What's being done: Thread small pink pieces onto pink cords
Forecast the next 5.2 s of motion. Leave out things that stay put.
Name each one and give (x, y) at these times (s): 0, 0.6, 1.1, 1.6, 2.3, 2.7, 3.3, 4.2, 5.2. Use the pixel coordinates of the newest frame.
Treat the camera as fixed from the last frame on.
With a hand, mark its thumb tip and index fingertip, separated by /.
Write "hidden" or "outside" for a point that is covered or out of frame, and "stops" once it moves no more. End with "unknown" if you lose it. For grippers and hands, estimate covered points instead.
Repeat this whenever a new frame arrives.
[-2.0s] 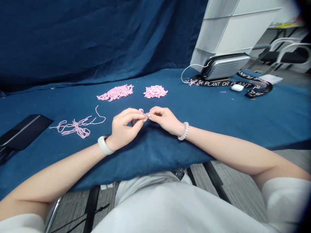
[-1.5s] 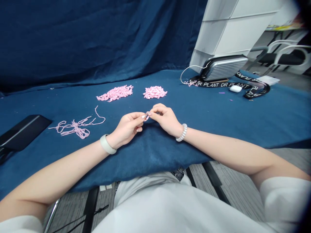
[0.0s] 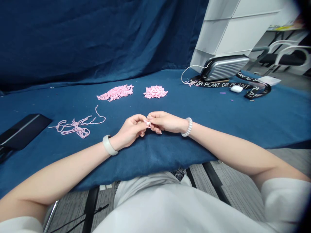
small knotted pink cord: (148, 122) (148, 120) (146, 120) (146, 119) (148, 123) (149, 124) (151, 125) (148, 117) (148, 116)
left hand: (150, 124)/(147, 123) (148, 119)/(146, 121) (147, 119)/(144, 121) (147, 118)/(142, 121) (150, 122)/(146, 124) (151, 123)/(148, 126) (149, 120)/(148, 121) (146, 116)/(148, 115) (149, 117)/(148, 115)
right hand: (145, 119)/(150, 124) (148, 116)/(150, 120) (149, 119)/(149, 123) (150, 118)/(148, 120) (151, 125)/(150, 127) (152, 125)/(151, 128) (154, 125)/(153, 127) (149, 115)/(150, 118) (147, 116)/(149, 118)

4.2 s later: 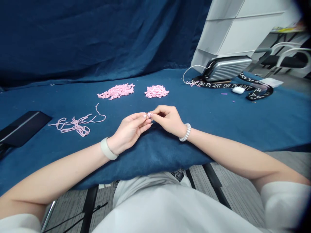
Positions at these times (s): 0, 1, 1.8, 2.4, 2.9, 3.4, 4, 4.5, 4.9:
left hand: (148, 116)/(149, 115) (150, 117)/(150, 115) (149, 117)/(149, 116) (148, 117)/(147, 116) (149, 118)/(148, 116) (148, 116)/(147, 116) (144, 115)/(143, 116) (148, 115)/(146, 118) (142, 111)/(144, 117)

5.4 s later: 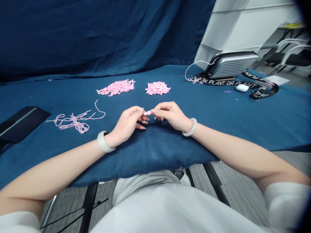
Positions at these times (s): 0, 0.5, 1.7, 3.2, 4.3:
small knotted pink cord: (148, 113) (149, 113) (152, 117) (155, 97) hidden
left hand: (146, 110)/(146, 115) (149, 113)/(147, 118) (152, 120)/(149, 124) (143, 114)/(147, 116) (126, 113)/(128, 114)
right hand: (152, 112)/(153, 117) (153, 105)/(153, 116) (150, 105)/(156, 118) (156, 93)/(156, 97) (153, 97)/(154, 86)

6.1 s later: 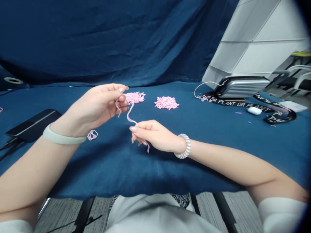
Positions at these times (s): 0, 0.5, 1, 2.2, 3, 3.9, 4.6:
long pink cord strand: (129, 115) (117, 102) (166, 143) (157, 126) (162, 128) (161, 132) (165, 140)
left hand: (125, 94)/(127, 89) (102, 70)/(102, 69) (160, 130)/(164, 135) (148, 119)/(145, 113) (160, 135)/(161, 129) (159, 132)/(163, 132) (162, 134)/(163, 130)
right hand: (131, 129)/(135, 142) (140, 165)/(161, 164) (170, 158)/(166, 154) (164, 132)/(165, 135) (165, 131)/(164, 131) (164, 136)/(156, 125) (172, 119)/(171, 111)

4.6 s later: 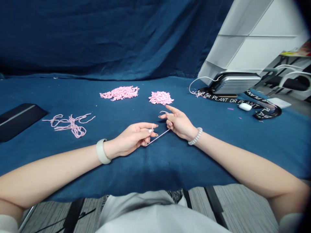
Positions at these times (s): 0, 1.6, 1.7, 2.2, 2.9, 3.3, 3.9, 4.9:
long pink cord strand: (157, 137) (108, 176) (102, 176) (122, 153) (144, 126) (164, 132) (155, 136) (146, 141)
right hand: (165, 115)/(165, 106) (111, 172)/(112, 166) (111, 172)/(112, 166) unknown

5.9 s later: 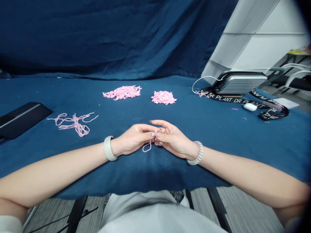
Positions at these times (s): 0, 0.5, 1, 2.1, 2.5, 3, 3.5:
left hand: (158, 135)/(162, 133) (156, 133)/(157, 133) (155, 127)/(153, 129) (155, 126)/(154, 129) (157, 130)/(154, 134) (158, 130)/(156, 134) (159, 131)/(157, 135)
right hand: (154, 136)/(151, 123) (153, 131)/(153, 122) (153, 131)/(153, 124) (156, 128)/(155, 122) (155, 127)/(153, 129) (156, 123)/(157, 129) (157, 125)/(152, 126)

